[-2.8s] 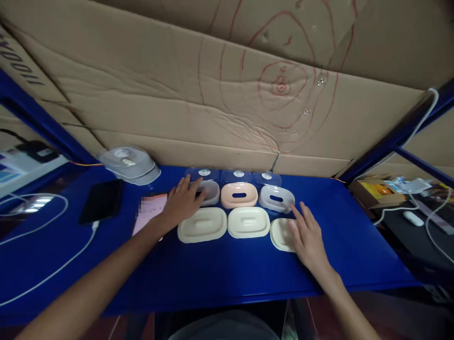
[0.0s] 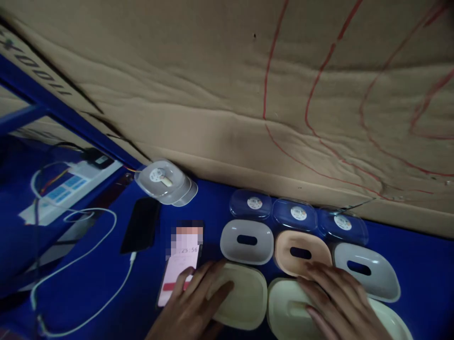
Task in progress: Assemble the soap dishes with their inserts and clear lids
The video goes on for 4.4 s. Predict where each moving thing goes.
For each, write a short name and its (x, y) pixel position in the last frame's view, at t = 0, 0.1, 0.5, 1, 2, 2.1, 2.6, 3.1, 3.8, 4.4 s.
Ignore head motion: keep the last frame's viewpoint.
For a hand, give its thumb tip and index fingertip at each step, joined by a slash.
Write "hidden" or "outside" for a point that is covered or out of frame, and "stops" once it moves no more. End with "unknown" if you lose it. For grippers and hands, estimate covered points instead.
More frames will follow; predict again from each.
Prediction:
cream soap dish base: (238, 296) (238, 296) (233, 295) (233, 309) hidden hidden hidden hidden hidden hidden
gray slotted insert: (247, 242) (247, 242) (247, 242) (239, 260) (235, 255) (235, 264) (229, 253) (232, 255) (233, 256) (234, 243)
clear lid with sticker: (251, 205) (251, 205) (251, 205) (251, 205) (251, 205) (251, 205) (248, 208) (258, 219) (242, 250) (236, 237)
left hand: (206, 309)/(229, 283) (206, 305)/(229, 283) (213, 314)/(232, 284) (226, 325)/(229, 279) (223, 274)/(224, 217) (225, 281)/(230, 223) (216, 248)/(221, 223) (220, 267)/(216, 225) (233, 287)/(225, 224) (230, 257)/(229, 221)
right hand: (329, 312)/(309, 292) (283, 287)/(267, 267) (254, 263)/(243, 246) (250, 291)/(242, 270) (254, 279)/(224, 266) (258, 271)/(221, 264) (252, 229)/(241, 203) (257, 246)/(251, 208) (253, 287)/(234, 229) (245, 262)/(229, 225)

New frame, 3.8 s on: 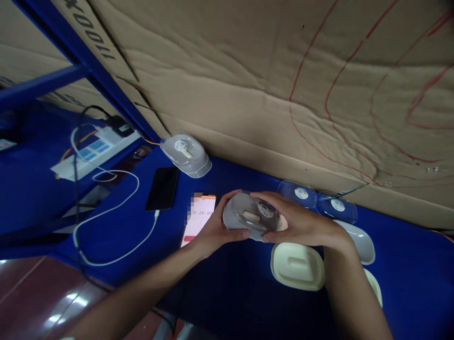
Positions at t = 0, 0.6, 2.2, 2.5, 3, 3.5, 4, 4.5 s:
cream soap dish base: (297, 266) (297, 266) (273, 273) (276, 273) (264, 269) (253, 266) hidden hidden
gray slotted insert: (248, 217) (245, 212) (244, 206) stops
pink slotted insert: (282, 224) (282, 224) (282, 224) (282, 224) (285, 251) (277, 251) (278, 252) (280, 258)
clear lid with sticker: (257, 212) (248, 207) (246, 202) stops
left hand: (251, 235)/(241, 193) (241, 223)/(244, 192) (270, 281)/(278, 270) (274, 261)/(281, 263) unknown
right hand: (266, 237)/(252, 195) (255, 227)/(243, 196) (308, 273)/(299, 252) (303, 245)/(293, 228) (291, 276)/(277, 256) (289, 278)/(278, 258) (297, 275)/(290, 250) (297, 214)/(302, 190)

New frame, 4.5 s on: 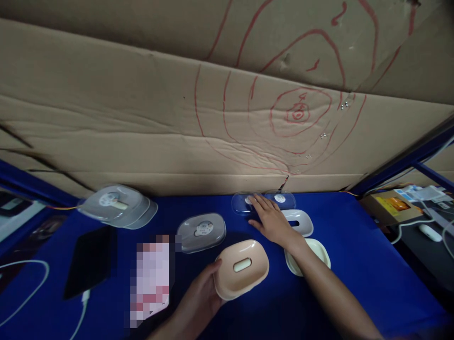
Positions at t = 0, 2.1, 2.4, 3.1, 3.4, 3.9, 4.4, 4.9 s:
cream soap dish base: (311, 257) (311, 257) (311, 257) (311, 257) (311, 257) (311, 257) (310, 281) (243, 261)
pink slotted insert: (242, 267) (240, 268) (240, 266) (239, 270) (240, 268) (244, 214) stops
clear lid with sticker: (247, 203) (242, 264) (242, 262) (242, 268) (242, 265) (245, 211) stops
left hand: (224, 258)/(236, 254) (223, 252)/(241, 253) (223, 251)/(240, 253) (221, 252)/(241, 251) (217, 252)/(241, 250) (232, 269)/(241, 253) (250, 283)/(258, 274) (242, 258)/(244, 247)
right hand: (252, 219)/(249, 198) (251, 296)/(243, 256) (252, 293)/(245, 254) (252, 295)/(245, 258) (252, 285)/(244, 252) (250, 232)/(247, 203) (310, 312)/(297, 300) (297, 241)/(288, 229)

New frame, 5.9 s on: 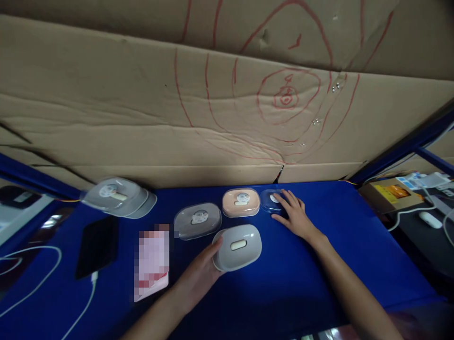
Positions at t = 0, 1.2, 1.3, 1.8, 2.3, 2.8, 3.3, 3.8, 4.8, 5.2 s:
gray slotted insert: (238, 247) (251, 260) (253, 267) (281, 234) (275, 229) (276, 228) (270, 227) (264, 230) (263, 234) (260, 243)
clear lid with sticker: (275, 199) (254, 255) (256, 262) (282, 230) (276, 227) (277, 224) (271, 225) (264, 227) (263, 231) (259, 240)
left hand: (223, 236)/(236, 231) (231, 250)/(242, 249) (231, 258)/(242, 255) (229, 264)/(225, 236) (260, 269)/(259, 240) (264, 269)/(265, 238) (200, 232)/(194, 209) (208, 228)/(205, 208) (253, 266)/(251, 232) (259, 263)/(248, 221)
right hand: (273, 214)/(273, 196) (262, 289)/(257, 256) (263, 299)/(259, 268) (290, 251)/(283, 231) (289, 245)/(283, 224) (287, 244)/(280, 223) (274, 243)/(268, 216) (264, 244)/(251, 223) (264, 252)/(252, 231) (261, 262)/(248, 236)

